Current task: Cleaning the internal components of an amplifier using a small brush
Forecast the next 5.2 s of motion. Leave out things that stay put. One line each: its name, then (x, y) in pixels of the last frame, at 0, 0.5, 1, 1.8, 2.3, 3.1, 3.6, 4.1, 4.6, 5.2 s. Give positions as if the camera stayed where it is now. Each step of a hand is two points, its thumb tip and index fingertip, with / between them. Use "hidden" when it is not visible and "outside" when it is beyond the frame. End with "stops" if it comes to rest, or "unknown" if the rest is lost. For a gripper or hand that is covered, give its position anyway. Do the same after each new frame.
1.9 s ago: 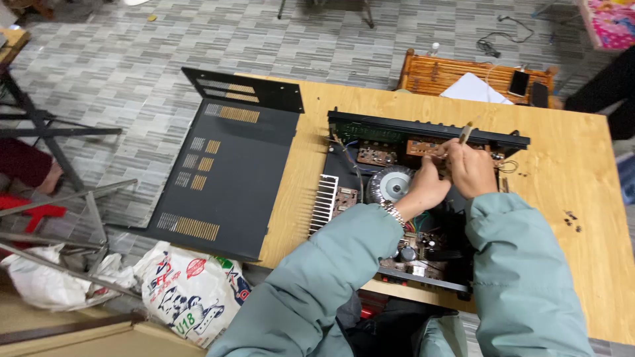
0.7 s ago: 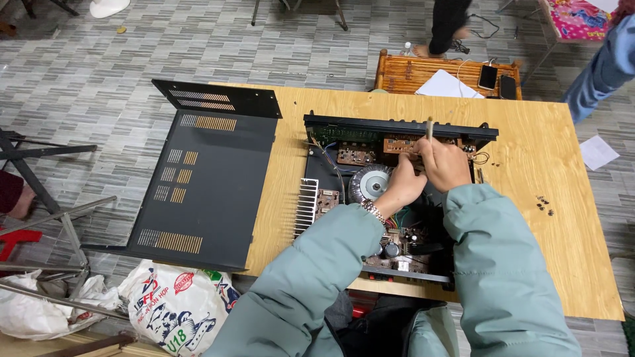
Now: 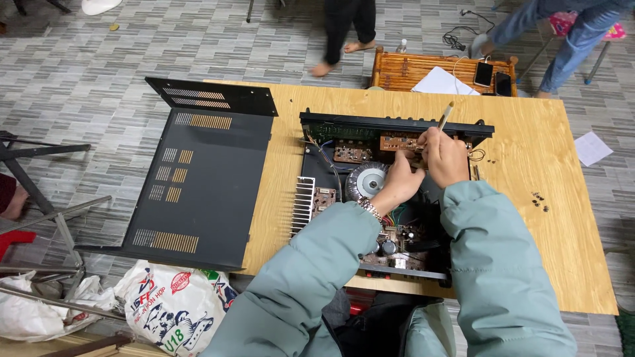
left hand: (420, 169)/(408, 153) (421, 169)/(406, 151) (420, 169)/(405, 150) (421, 167)/(410, 152) (422, 168)/(413, 154) (408, 168)/(412, 164) (407, 170)/(412, 168) (404, 168)/(411, 167) (410, 170)/(414, 153) (409, 173)/(410, 164)
right hand: (433, 130)/(420, 144) (433, 129)/(421, 144) (433, 131)/(422, 143) (427, 132)/(414, 143) (429, 133)/(416, 143) (432, 132)/(439, 141) (421, 135)/(428, 148) (424, 132)/(431, 152) (429, 131)/(432, 150) (429, 131)/(435, 142)

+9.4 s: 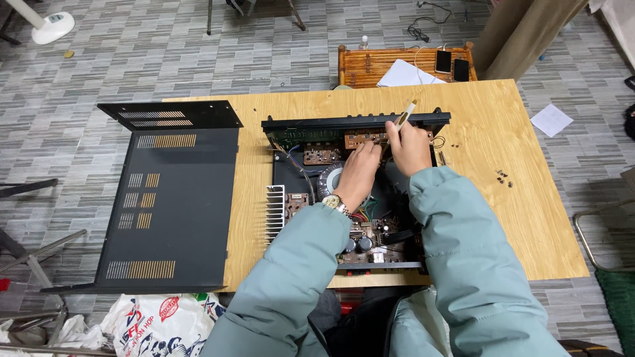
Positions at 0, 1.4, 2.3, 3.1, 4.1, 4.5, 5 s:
small wooden-handled brush: (398, 124) (386, 135) (385, 134) (393, 126) (394, 126) (396, 127) (402, 121)
right hand: (389, 123)/(391, 134) (382, 135)/(386, 136) (381, 131)/(385, 136) (387, 121)/(388, 133) (388, 120)/(387, 133) (392, 118)/(390, 130) (394, 116)/(398, 122)

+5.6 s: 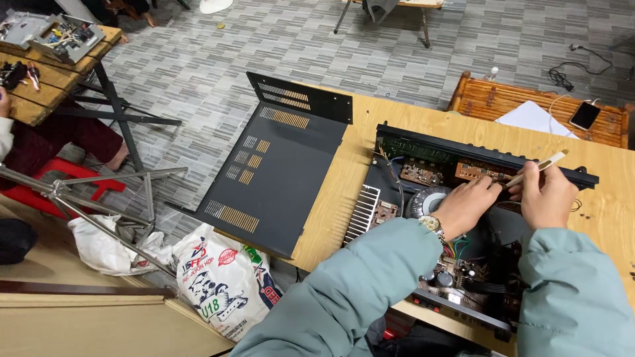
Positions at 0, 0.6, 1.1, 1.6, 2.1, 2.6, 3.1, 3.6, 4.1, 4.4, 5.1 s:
small wooden-handled brush: (530, 173) (528, 173) (532, 172) (537, 177) (527, 175) (529, 175) (528, 174) (533, 172) (538, 172) (543, 170) (536, 168)
left hand: (476, 199)/(492, 193) (470, 199)/(487, 194) (470, 198)/(489, 194) (468, 201)/(486, 193) (472, 200)/(489, 195) (476, 199)/(491, 194) (479, 202)/(493, 195) (481, 199)/(499, 190) (484, 201)/(503, 190) (491, 198)/(510, 184) (478, 203)/(506, 193)
right hand: (532, 162)/(522, 175) (532, 161)/(522, 176) (539, 161)/(532, 176) (549, 158)/(542, 174) (532, 162)/(522, 175) (532, 162)/(521, 178) (532, 161)/(523, 179) (539, 160)/(528, 172) (542, 161)/(533, 172) (552, 158)/(538, 169) (536, 161)/(527, 173)

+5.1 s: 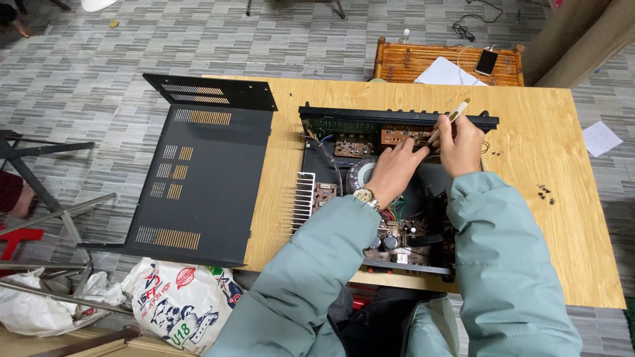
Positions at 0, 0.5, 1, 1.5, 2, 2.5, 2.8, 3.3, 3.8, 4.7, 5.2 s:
left hand: (407, 164)/(428, 150) (407, 163)/(427, 152) (404, 164)/(425, 150) (401, 163)/(424, 150) (416, 163)/(419, 145) (413, 163)/(414, 155) stops
right hand: (445, 115)/(440, 128) (450, 113)/(442, 126) (451, 113)/(442, 126) (459, 109)/(448, 123) (447, 113)/(449, 120) (442, 116)/(443, 125) (443, 116)/(445, 124) (450, 113)/(446, 125) (447, 115)/(448, 126) (442, 117)/(442, 126) (440, 118)/(441, 131)

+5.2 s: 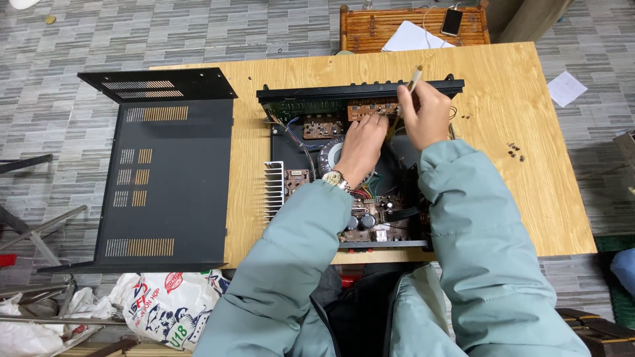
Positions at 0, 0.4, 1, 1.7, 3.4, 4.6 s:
small wooden-handled brush: (405, 100) (390, 108) (409, 94) (426, 87) hidden (497, 180)
left hand: (373, 136)/(384, 124) (373, 137)/(385, 122) (376, 137)/(385, 126) (389, 127)/(389, 127) (382, 130)/(384, 127) (383, 142)/(383, 129)
right hand: (402, 86)/(406, 100) (383, 101)/(389, 106) (400, 87)/(405, 93) (422, 79)/(422, 84) (509, 128)/(505, 129) (391, 143)/(394, 132)

